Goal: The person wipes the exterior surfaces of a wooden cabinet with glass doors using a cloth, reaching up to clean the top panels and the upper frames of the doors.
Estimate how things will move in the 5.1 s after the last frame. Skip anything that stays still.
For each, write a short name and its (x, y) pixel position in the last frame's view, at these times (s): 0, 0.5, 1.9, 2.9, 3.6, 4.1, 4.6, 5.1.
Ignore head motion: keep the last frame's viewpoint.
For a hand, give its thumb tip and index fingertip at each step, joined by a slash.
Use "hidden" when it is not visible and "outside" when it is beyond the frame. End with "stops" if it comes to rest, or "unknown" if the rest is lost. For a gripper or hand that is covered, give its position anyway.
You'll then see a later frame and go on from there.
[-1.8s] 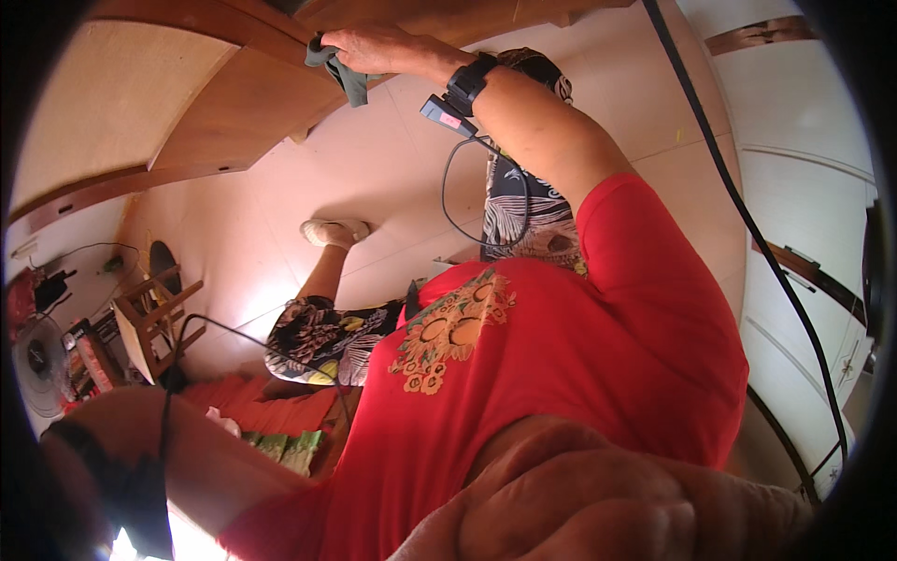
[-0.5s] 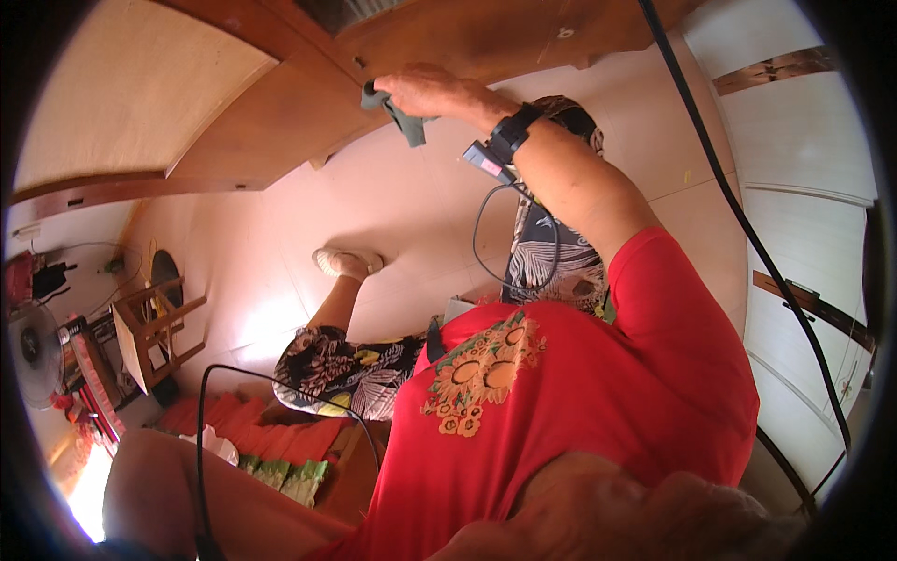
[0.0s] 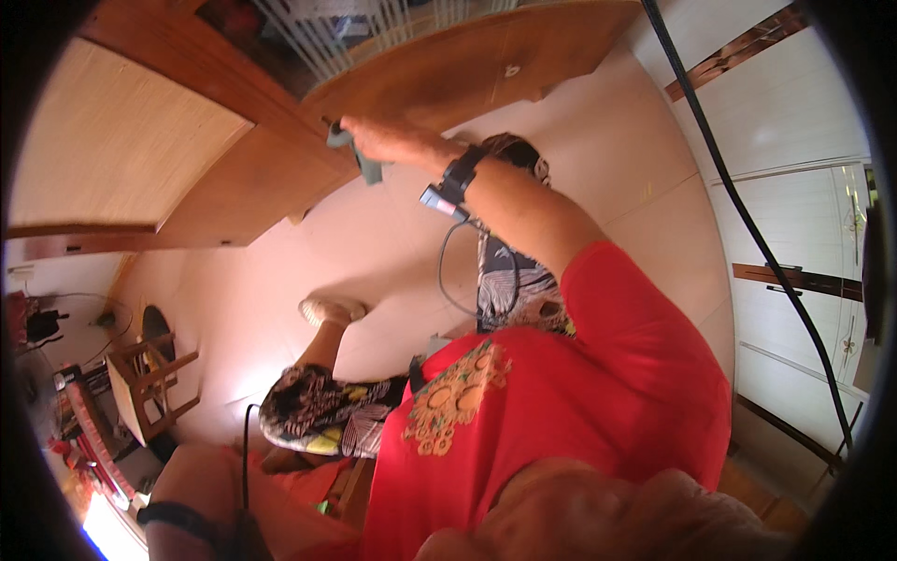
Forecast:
grey-green cleaning cloth: (357, 151) (378, 133) hidden hidden hidden hidden outside hidden
right hand: (356, 132)/(353, 138) (384, 114)/(376, 102) outside unknown

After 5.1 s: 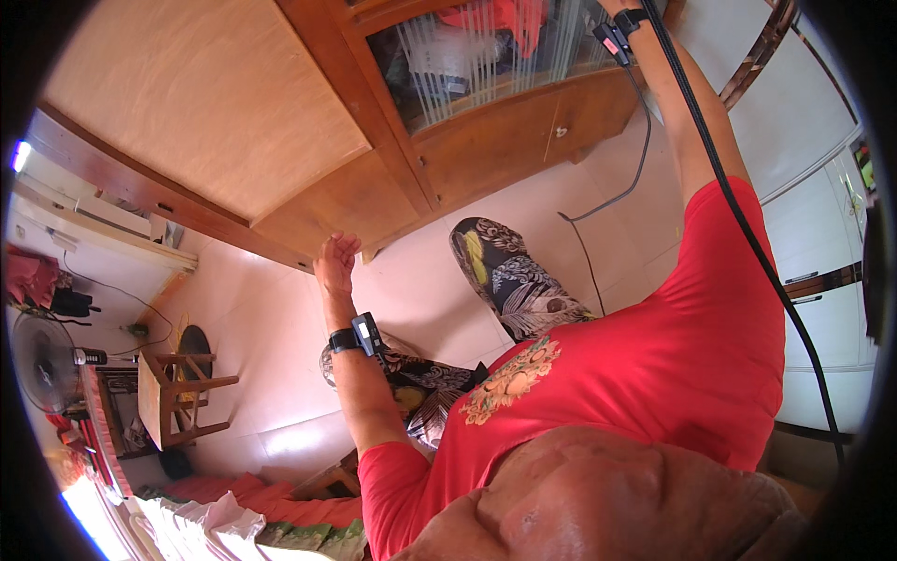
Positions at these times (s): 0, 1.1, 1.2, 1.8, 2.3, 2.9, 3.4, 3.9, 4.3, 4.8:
left hand: (329, 237)/(340, 233) (329, 228)/(341, 225) (331, 228)/(343, 224) (336, 226)/(347, 222) (330, 236)/(341, 230) (346, 214)/(358, 209) (337, 222)/(349, 217) (345, 216)/(357, 213) (348, 221)/(360, 218) (351, 212)/(362, 209)

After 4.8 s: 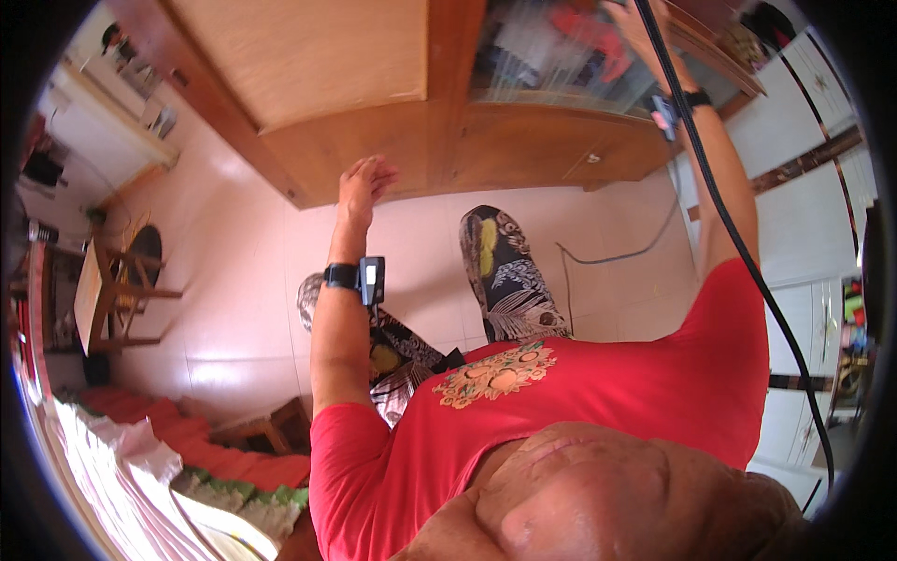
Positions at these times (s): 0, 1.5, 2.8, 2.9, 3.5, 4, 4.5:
grey-green cleaning cloth: (614, 6) outside outside outside (445, 2) (447, 20) (444, 38)
left hand: (372, 158)/(383, 158) (375, 166)/(384, 168) (365, 163)/(376, 164) (360, 163)/(371, 165) stops
right hand: outside (589, 0)/outside outside outside (455, 1)/(456, 2) (461, 25)/(451, 18) outside

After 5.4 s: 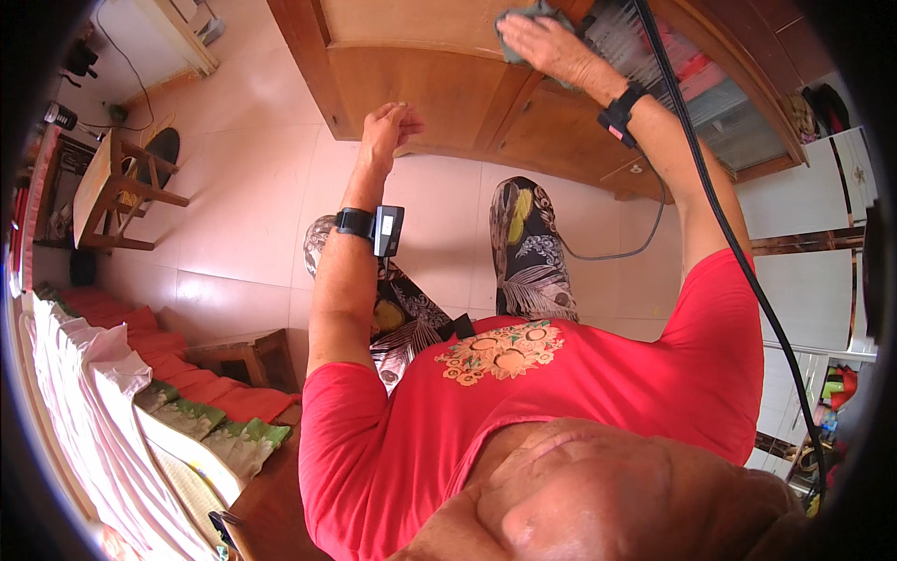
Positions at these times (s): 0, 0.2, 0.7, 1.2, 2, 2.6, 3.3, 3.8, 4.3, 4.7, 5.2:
grey-green cleaning cloth: (527, 31) (529, 56) (543, 55) (541, 59) (488, 78) (532, 108) (447, 177) (420, 143) (298, 75) (328, 90) (310, 80)
left hand: (403, 103)/(414, 108) (402, 102)/(413, 106) (410, 99)/(420, 103) (415, 99)/(425, 104) (414, 97)/(422, 101) (415, 102)/(422, 106) (441, 131)/(462, 129) (399, 120)/(405, 115) (275, 63)/(289, 59) (361, 78)/(340, 76) (310, 79)/(280, 68)
right hand: (531, 41)/(511, 28) (528, 66)/(506, 55) (557, 54)/(532, 37) (557, 45)/(536, 25) (490, 62)/(469, 44) (553, 85)/(549, 82) (451, 129)/(438, 136) (479, 139)/(466, 145) (457, 144)/(449, 149) (460, 144)/(453, 145) (471, 135)/(461, 136)

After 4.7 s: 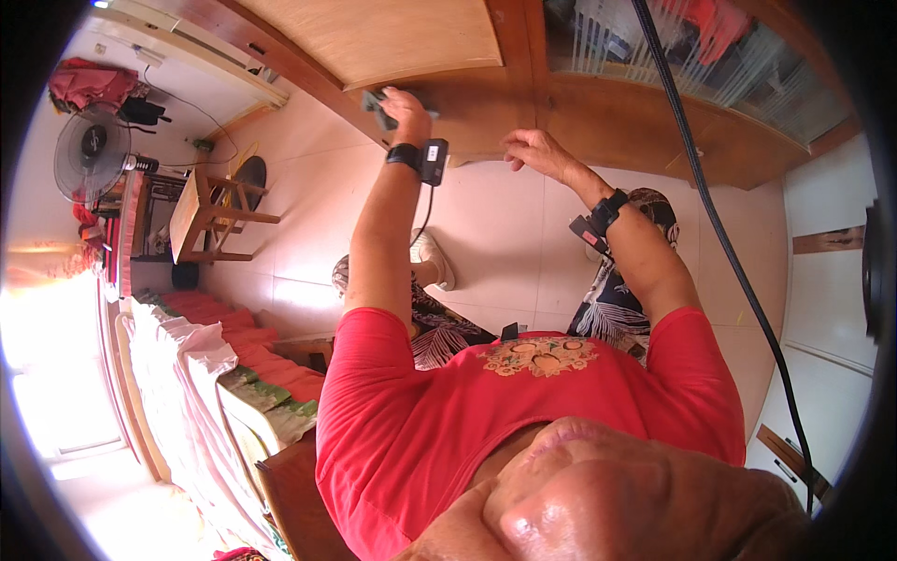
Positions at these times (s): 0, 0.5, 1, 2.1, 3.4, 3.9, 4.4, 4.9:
grey-green cleaning cloth: (385, 108) (363, 103) (483, 116) (400, 103) (223, 28) (200, 13) outside outside
left hand: (414, 92)/(395, 93) (361, 102)/(332, 97) (471, 90)/(474, 102) (376, 77)/(366, 83) outside outside outside outside
right hand: (506, 146)/(503, 147) (511, 135)/(505, 137) (516, 127)/(511, 127) (528, 121)/(524, 124) (509, 125)/(505, 123) (519, 126)/(515, 123) (526, 128)/(525, 126) (519, 140)/(517, 139)

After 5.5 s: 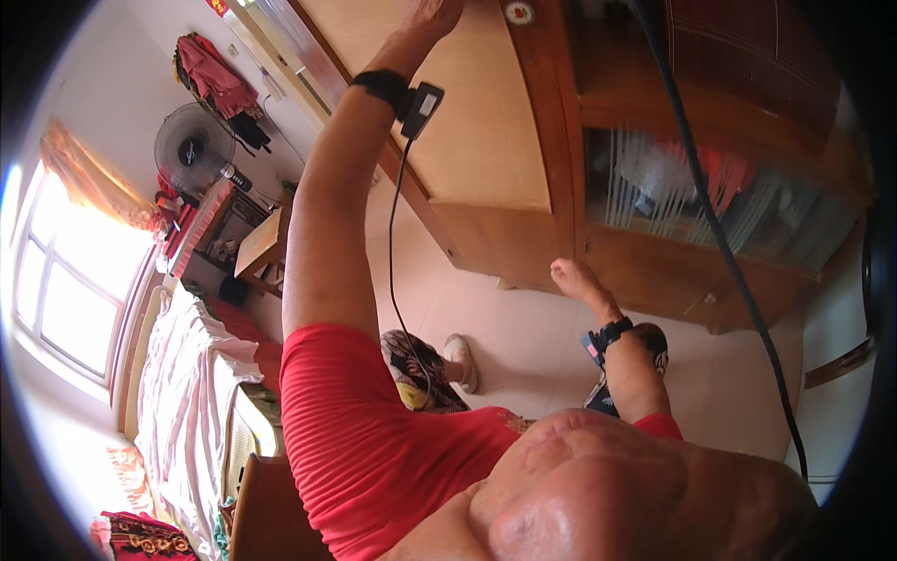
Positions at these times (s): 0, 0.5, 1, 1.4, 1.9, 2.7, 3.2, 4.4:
grey-green cleaning cloth: (312, 25) (292, 6) outside outside outside (479, 100) (477, 33) (519, 28)
left hand: outside outside outside outside (466, 18)/outside (467, 123)/(489, 102) (500, 75)/(498, 30) (549, 67)/(547, 24)

